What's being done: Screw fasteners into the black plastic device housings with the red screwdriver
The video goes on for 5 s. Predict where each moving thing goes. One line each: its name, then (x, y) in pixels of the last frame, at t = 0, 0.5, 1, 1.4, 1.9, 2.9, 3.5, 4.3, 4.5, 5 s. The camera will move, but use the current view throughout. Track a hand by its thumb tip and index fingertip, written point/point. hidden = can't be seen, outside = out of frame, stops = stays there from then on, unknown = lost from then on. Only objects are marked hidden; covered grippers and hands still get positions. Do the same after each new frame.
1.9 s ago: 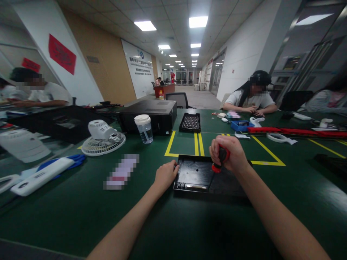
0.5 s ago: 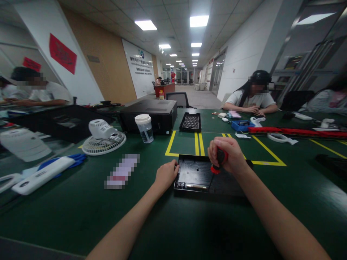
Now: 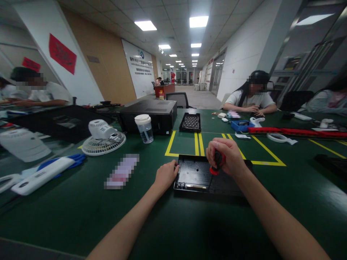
right hand: (212, 143)/(215, 156) (214, 142)/(214, 155) (223, 146)/(214, 154) (224, 148)/(217, 156) (224, 148)/(217, 156) (218, 146)/(210, 151) (213, 147)/(209, 152) (211, 146)/(215, 151) (212, 144)/(215, 150) (213, 142)/(210, 146)

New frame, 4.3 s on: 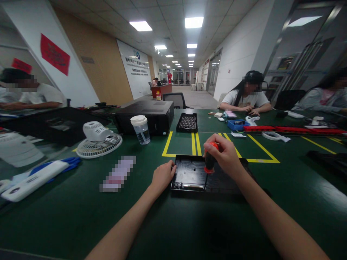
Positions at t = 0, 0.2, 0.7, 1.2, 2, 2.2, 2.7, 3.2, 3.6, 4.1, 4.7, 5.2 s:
right hand: (204, 145)/(209, 149) (205, 143)/(208, 148) (206, 141)/(203, 145) (205, 145)/(206, 150) (214, 140)/(207, 148) (215, 141)/(208, 148) (216, 142)/(209, 147) (217, 143)/(211, 146) (215, 144)/(212, 145) (211, 145)/(213, 148) (208, 147)/(216, 147) (209, 146)/(219, 149)

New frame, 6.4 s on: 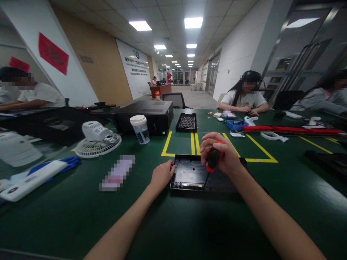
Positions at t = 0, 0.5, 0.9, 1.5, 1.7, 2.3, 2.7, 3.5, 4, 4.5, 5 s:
right hand: (214, 146)/(206, 142) (208, 147)/(208, 153) (211, 145)/(204, 151) (214, 144)/(205, 148) (213, 143)/(206, 145) (214, 143)/(213, 146) (214, 143)/(216, 147) (211, 144)/(216, 148) (211, 143)/(217, 146) (219, 142)/(212, 143) (215, 146)/(207, 150)

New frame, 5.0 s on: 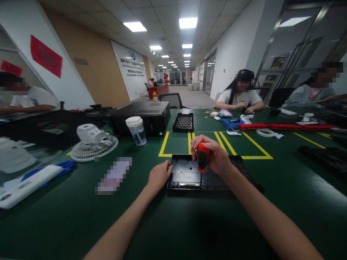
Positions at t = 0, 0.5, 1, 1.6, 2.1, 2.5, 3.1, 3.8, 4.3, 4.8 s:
right hand: (205, 145)/(198, 148) (205, 149)/(197, 153) (204, 149)/(195, 153) (207, 145)/(200, 149) (210, 144)/(202, 145) (208, 146)/(201, 145) (206, 146)/(200, 146) (205, 145)/(202, 148) (204, 144)/(207, 147) (212, 143)/(204, 143)

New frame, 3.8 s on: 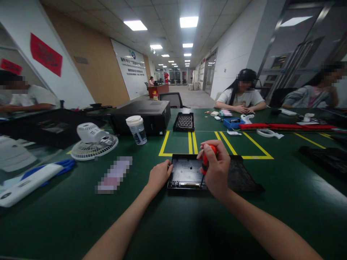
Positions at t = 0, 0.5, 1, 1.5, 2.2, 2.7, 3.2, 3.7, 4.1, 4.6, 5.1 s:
right hand: (206, 145)/(203, 147) (206, 143)/(209, 146) (214, 142)/(205, 142) (206, 147)/(196, 152) (212, 148)/(205, 154) (210, 147)/(205, 149) (208, 149)/(206, 149) (201, 151)/(201, 152) (200, 150)/(202, 153) (203, 147)/(207, 150) (206, 143)/(210, 144)

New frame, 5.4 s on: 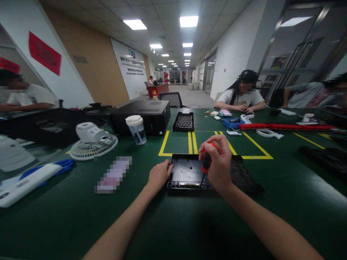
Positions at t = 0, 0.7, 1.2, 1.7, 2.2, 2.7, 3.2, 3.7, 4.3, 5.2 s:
right hand: (207, 143)/(209, 144) (215, 145)/(207, 146) (214, 145)/(207, 145) (203, 145)/(196, 147) (207, 148)/(203, 145) (208, 148)/(202, 144) (208, 149)/(203, 145) (208, 150)/(208, 145) (204, 154)/(206, 146) (197, 152)/(206, 149)

